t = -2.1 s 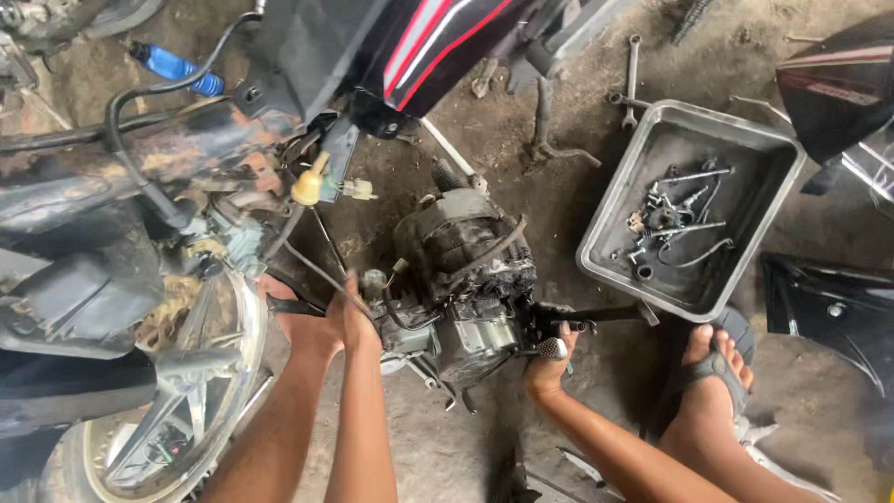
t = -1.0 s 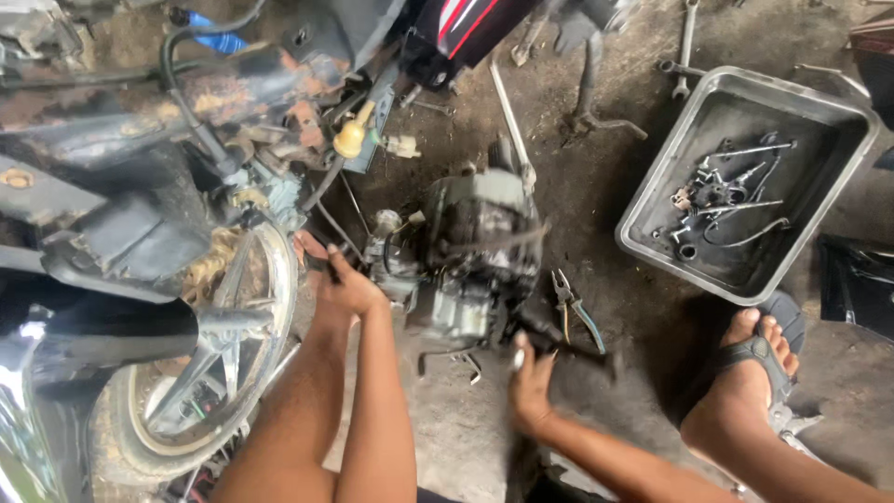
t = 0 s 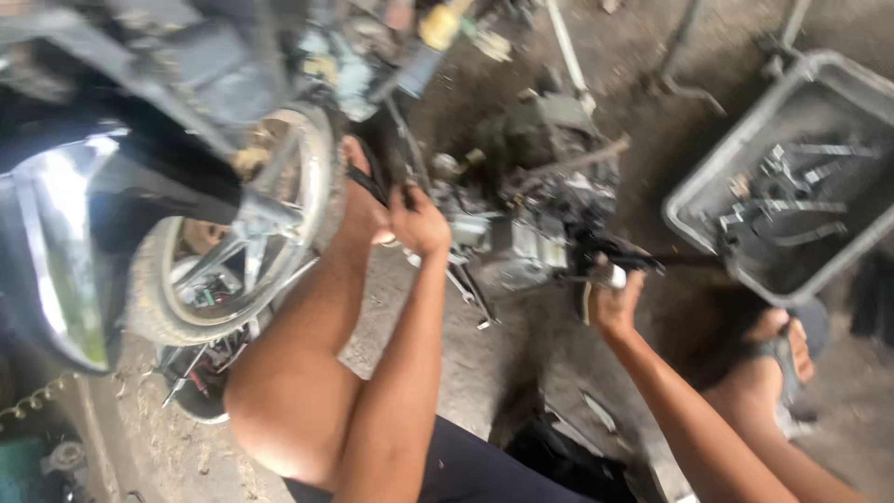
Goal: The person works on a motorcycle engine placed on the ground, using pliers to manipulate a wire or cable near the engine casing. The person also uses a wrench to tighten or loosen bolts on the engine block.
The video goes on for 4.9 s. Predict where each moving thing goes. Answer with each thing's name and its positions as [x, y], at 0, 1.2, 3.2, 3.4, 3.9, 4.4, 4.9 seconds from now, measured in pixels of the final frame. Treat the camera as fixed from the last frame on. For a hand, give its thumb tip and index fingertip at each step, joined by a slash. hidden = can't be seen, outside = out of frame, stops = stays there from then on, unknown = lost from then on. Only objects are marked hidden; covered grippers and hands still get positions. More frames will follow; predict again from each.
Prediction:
brown rubber hose: [580, 162] [580, 162] [580, 162] [576, 152] [560, 112] [544, 169] [564, 182]
left hand: [407, 184]/[402, 183] [420, 203]/[412, 193] [656, 368]/[651, 366] [636, 232]/[636, 218] [557, 136]/[541, 126] [539, 174]/[543, 154] [547, 180]/[558, 169]
right hand: [606, 255]/[617, 258] [669, 360]/[695, 353] [800, 327]/[809, 323] [802, 328]/[811, 324] [793, 327]/[804, 321] [783, 322]/[793, 315] [782, 320]/[790, 314]

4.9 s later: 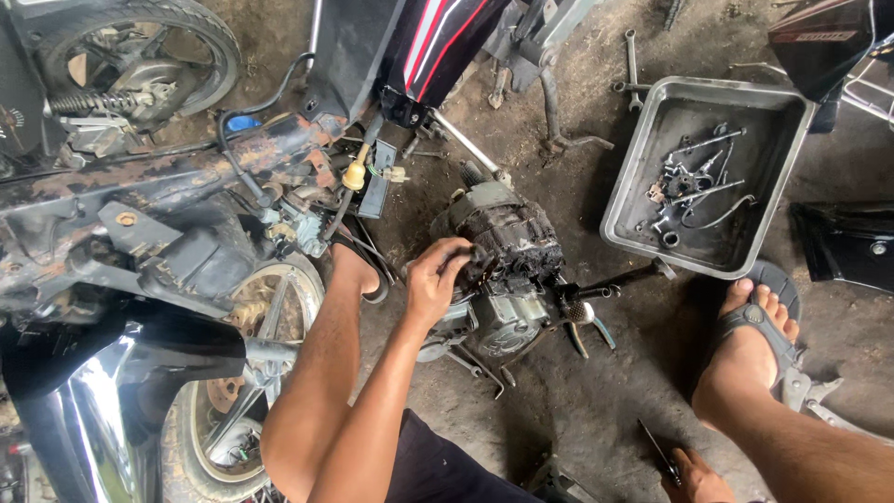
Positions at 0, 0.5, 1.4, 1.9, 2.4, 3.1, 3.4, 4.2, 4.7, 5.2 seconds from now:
brown rubber hose: [472, 254] [517, 237] [479, 214] [479, 200] [505, 224] [503, 222] [502, 219] hidden hidden [734, 253]
small dark-handled knife: [661, 454] [688, 471] [703, 485] hidden hidden [516, 274] [512, 271] [579, 236] [629, 154] hidden
left hand: [468, 256]/[472, 245] [484, 268]/[484, 255] [477, 254]/[468, 247] [468, 250]/[464, 243] [463, 264]/[469, 232] [476, 253]/[471, 246] [476, 249]/[472, 243] [484, 220]/[475, 215] [453, 222]/[454, 214] [494, 269]/[493, 261]
right hand: [738, 297]/[750, 289] [735, 294]/[752, 287] [740, 289]/[758, 284] [737, 294]/[757, 289] [531, 313]/[546, 310] [493, 282]/[494, 294] [491, 274]/[498, 286] [564, 250]/[563, 257] [623, 159]/[638, 161] [635, 300]/[651, 293]

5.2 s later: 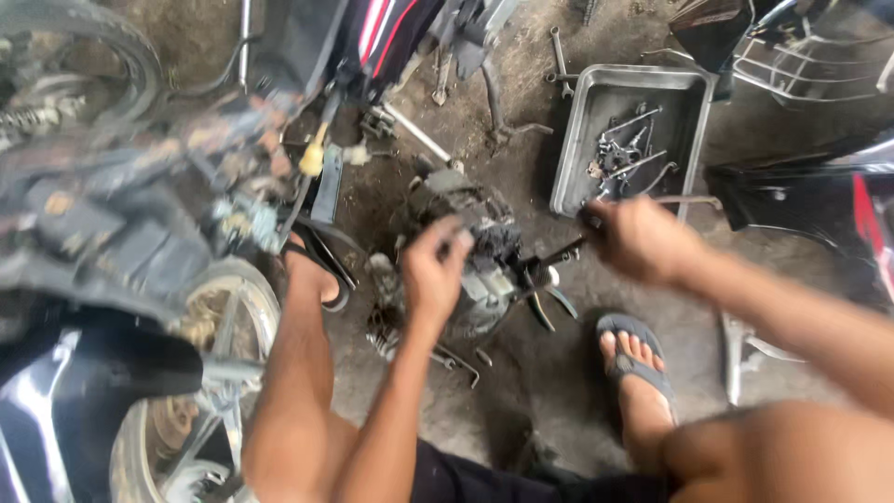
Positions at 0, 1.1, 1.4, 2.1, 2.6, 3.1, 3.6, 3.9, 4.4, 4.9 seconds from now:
motorcycle engine: [461, 254] [461, 254] [457, 247] [456, 243] [460, 242] [459, 241] [460, 235] [463, 235] [459, 235] [459, 228]
small dark-handled knife: hidden [549, 214] [552, 206] [537, 190] [540, 190] [524, 189] [519, 171] [522, 175] [535, 184] [533, 182]
left hand: [465, 233]/[462, 227] [478, 230]/[484, 223] [497, 259]/[503, 249] [491, 250]/[497, 239] [496, 243]/[504, 233] [494, 244]/[500, 234] [491, 244]/[498, 233] [491, 244]/[496, 233] [489, 243]/[492, 232] [487, 236]/[492, 226]
right hand: [598, 248]/[611, 240] [542, 220]/[529, 212] [546, 214]/[542, 213] [528, 199]/[533, 201] [537, 195]/[537, 195] [517, 195]/[522, 193] [525, 182]/[525, 181] [537, 191]/[535, 184] [529, 191]/[518, 188] [523, 190]/[524, 195]

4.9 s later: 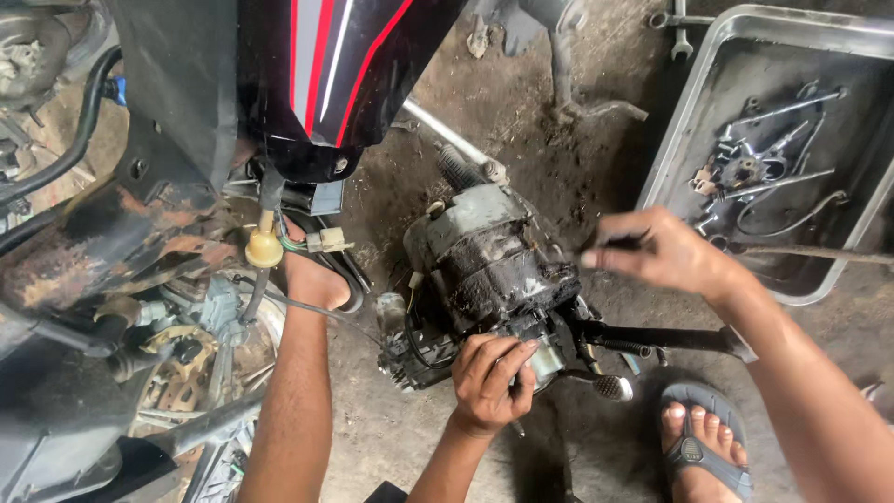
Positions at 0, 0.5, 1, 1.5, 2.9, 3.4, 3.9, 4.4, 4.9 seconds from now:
motorcycle engine: [489, 284] [494, 289] [499, 291] [501, 294] [525, 333] stops
small dark-handled knife: [603, 246] [616, 248] [599, 248] [602, 252] [655, 332] [640, 328] [675, 321] [615, 360] [574, 380]
left hand: [525, 364]/[534, 343] [527, 363]/[531, 344] [534, 361]/[538, 346] [543, 369]/[548, 354] [597, 443]/[600, 435] [600, 440]/[603, 432] [598, 443]/[601, 432] [599, 450]/[602, 435] [600, 453]/[590, 443]
right hand: [587, 259]/[588, 260] [603, 260]/[607, 239] [609, 259]/[606, 250] [601, 255]/[609, 257] [659, 339]/[648, 322] [649, 324]/[647, 319] [669, 315]/[664, 307] [622, 394]/[618, 366] [610, 410]/[606, 393]

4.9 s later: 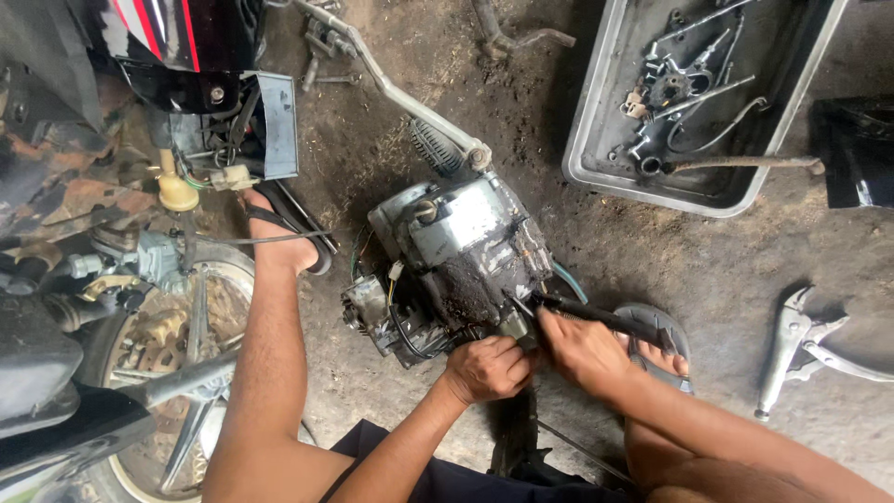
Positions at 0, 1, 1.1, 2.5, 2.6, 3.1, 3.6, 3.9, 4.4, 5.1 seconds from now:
small dark-handled knife: [525, 309] [532, 293] [527, 292] [535, 286] [517, 299] [524, 297] [535, 285] [538, 283] [563, 274] [548, 262]
left hand: [536, 365]/[530, 359] [535, 387]/[528, 379] [532, 392]/[524, 383] [532, 396]/[523, 386] [533, 397]/[524, 387] [534, 398]/[523, 387] [534, 396]/[522, 387] [535, 397]/[523, 386] [532, 393]/[526, 381] [535, 391]/[529, 380]
right hand: [560, 332]/[554, 318] [529, 320]/[537, 310] [524, 326]/[533, 316] [536, 317]/[546, 312] [535, 323]/[540, 314] [554, 322]/[547, 299] [555, 315]/[554, 292] [562, 306]/[563, 290] [567, 290]/[576, 281] [564, 288]/[568, 277]

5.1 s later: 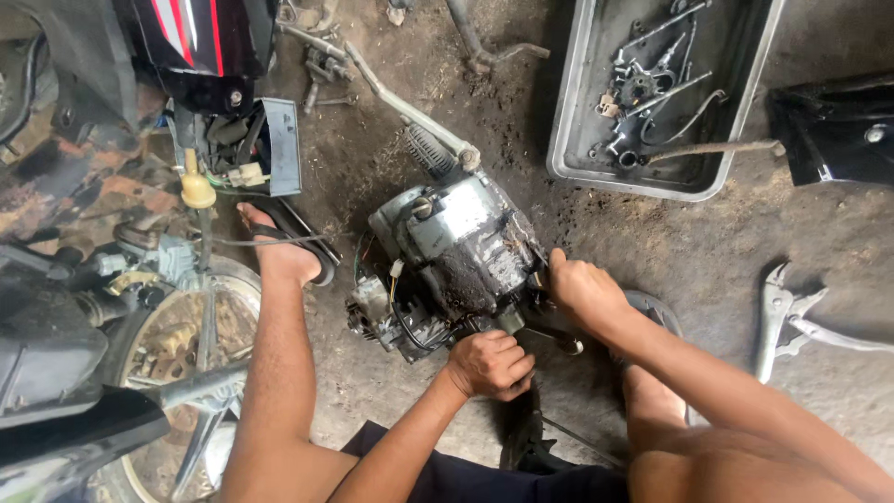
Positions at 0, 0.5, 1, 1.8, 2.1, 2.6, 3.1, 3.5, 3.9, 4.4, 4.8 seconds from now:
motorcycle engine: [457, 265] [458, 265] [461, 265] [465, 258] [466, 259] [475, 249] [488, 244] [475, 229] [474, 224] [455, 242] [446, 252]
small dark-handled knife: [541, 256] [550, 257] [541, 233] [546, 229] [546, 222] [543, 240] [601, 265] [564, 252] [589, 210] [664, 231] [527, 213]
left hand: [534, 372]/[528, 363] [535, 374]/[529, 362] [539, 369]/[534, 357] [546, 361]/[538, 351] [546, 362]/[539, 352] [565, 361]/[554, 358] [478, 188]/[441, 153] [445, 138]/[429, 123] [440, 127]/[432, 116] [434, 142]/[432, 132] [430, 144]/[427, 138]
right hand: [558, 279]/[561, 269] [565, 263]/[569, 257] [568, 240]/[568, 246] [573, 235]/[569, 241] [572, 228]/[568, 232] [571, 251]/[572, 256] [598, 275]/[602, 292] [571, 270]/[574, 291] [585, 242]/[581, 248] [665, 237]/[689, 273] [522, 240]/[523, 245]

